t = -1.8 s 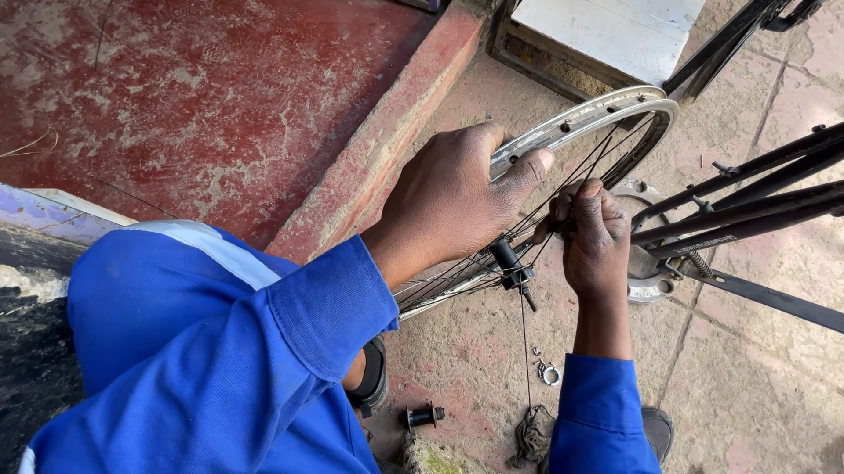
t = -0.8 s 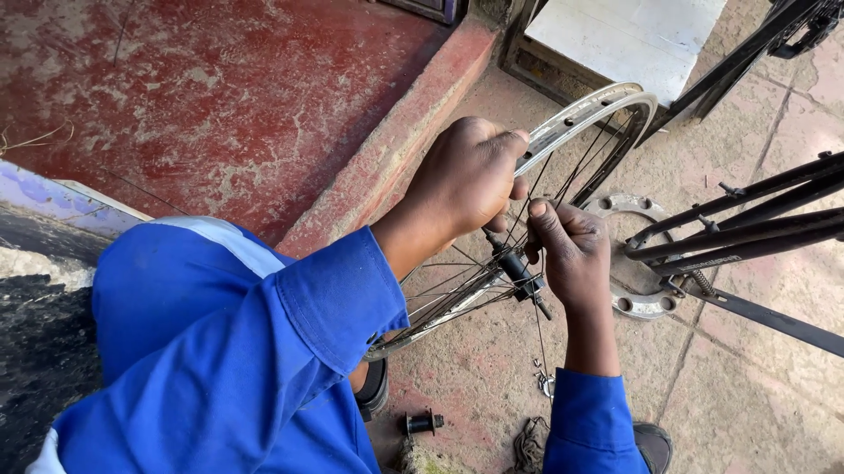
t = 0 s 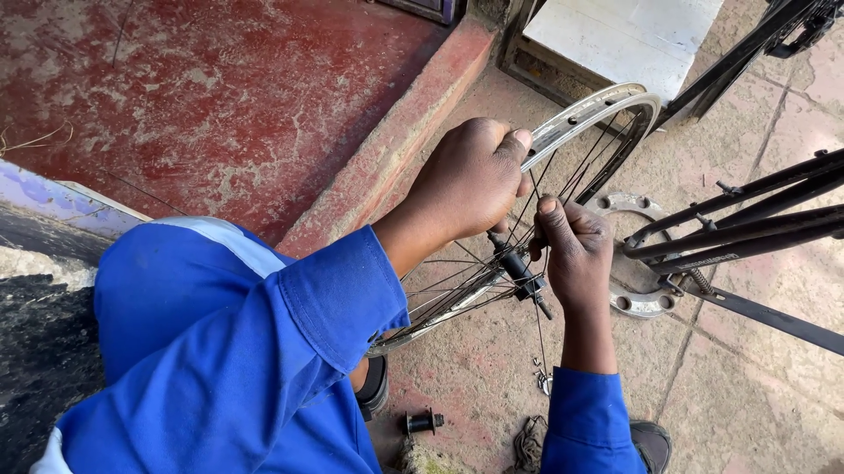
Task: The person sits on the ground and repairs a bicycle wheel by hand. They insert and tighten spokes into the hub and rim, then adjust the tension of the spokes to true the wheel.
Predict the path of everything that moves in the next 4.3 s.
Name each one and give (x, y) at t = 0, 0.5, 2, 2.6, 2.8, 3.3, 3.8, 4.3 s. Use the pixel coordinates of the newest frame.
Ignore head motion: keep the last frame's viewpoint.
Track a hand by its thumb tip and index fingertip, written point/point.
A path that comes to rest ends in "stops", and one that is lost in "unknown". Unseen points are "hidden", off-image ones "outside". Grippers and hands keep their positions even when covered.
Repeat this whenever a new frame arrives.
silver spoked bicycle wheel: (520, 230) (520, 229) (531, 292) (535, 309) (544, 318) (556, 324) (548, 319) (548, 319)
left hand: (519, 137)/(527, 181) (516, 134)/(521, 179) (594, 252)/(578, 274) (599, 288)/(586, 306) (606, 312)/(609, 315) (613, 334)/(616, 335) (604, 331)/(601, 333) (598, 323)/(613, 321)
right hand: (544, 201)/(539, 236) (546, 200)/(542, 239) (778, 178)/(732, 144) (680, 373)/(640, 371) (671, 338)/(661, 342) (650, 322)/(628, 309) (621, 304)/(631, 313) (603, 295)/(604, 301)

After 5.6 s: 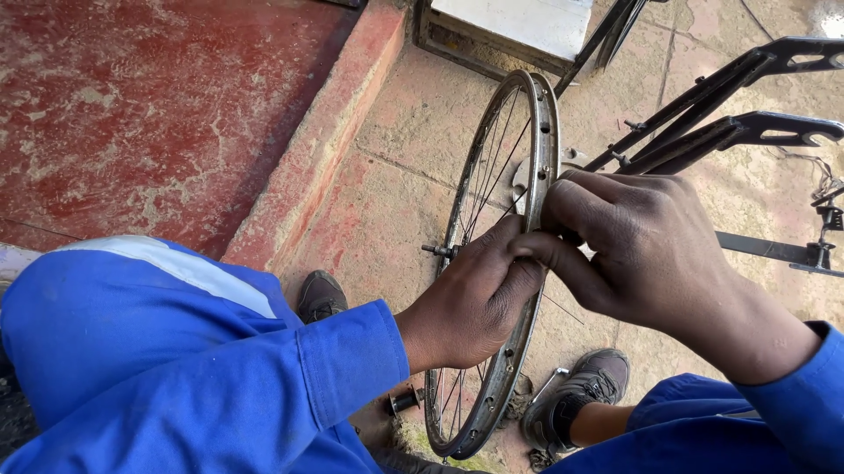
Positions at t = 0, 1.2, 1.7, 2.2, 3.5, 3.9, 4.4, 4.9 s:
left hand: (538, 256)/(539, 262) (542, 261)/(552, 278) (541, 258)/(545, 266) (541, 255)/(551, 278) (529, 238)/(519, 256) (513, 202)/(516, 234) (555, 249)/(526, 281) (537, 244)/(520, 290)
right hand: (517, 241)/(568, 238) (501, 233)/(561, 240) (510, 231)/(549, 234) (501, 233)/(551, 225) (553, 166)/(582, 206) (515, 225)/(509, 210) (507, 236)/(500, 243) (498, 241)/(490, 252)

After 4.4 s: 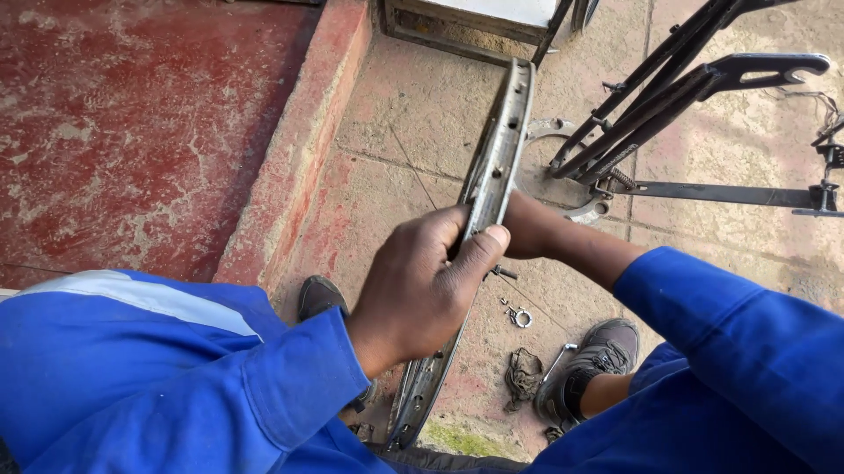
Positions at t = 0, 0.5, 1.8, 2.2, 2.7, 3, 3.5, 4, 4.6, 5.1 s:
silver spoked bicycle wheel: (464, 250) (459, 250) (467, 231) (468, 242) (466, 235) (467, 234) (463, 231) (430, 219) (436, 211) (437, 233)
left hand: (501, 230)/(482, 265) (481, 227)/(476, 275) (504, 265)/(475, 200) (496, 266)/(472, 261) (501, 283)/(482, 267) (502, 285)/(481, 269) (487, 263)/(463, 245) (451, 216)/(429, 213) (459, 210)/(441, 217) (478, 250)/(457, 250)
right hand: (476, 219)/(472, 227) (470, 225)/(464, 238) (490, 236)/(484, 240) (499, 272)/(502, 281) (481, 278)/(478, 286) (491, 278)/(489, 284) (590, 249)/(594, 227) (531, 307)/(529, 305) (532, 296)/(528, 304) (532, 145)/(526, 155)

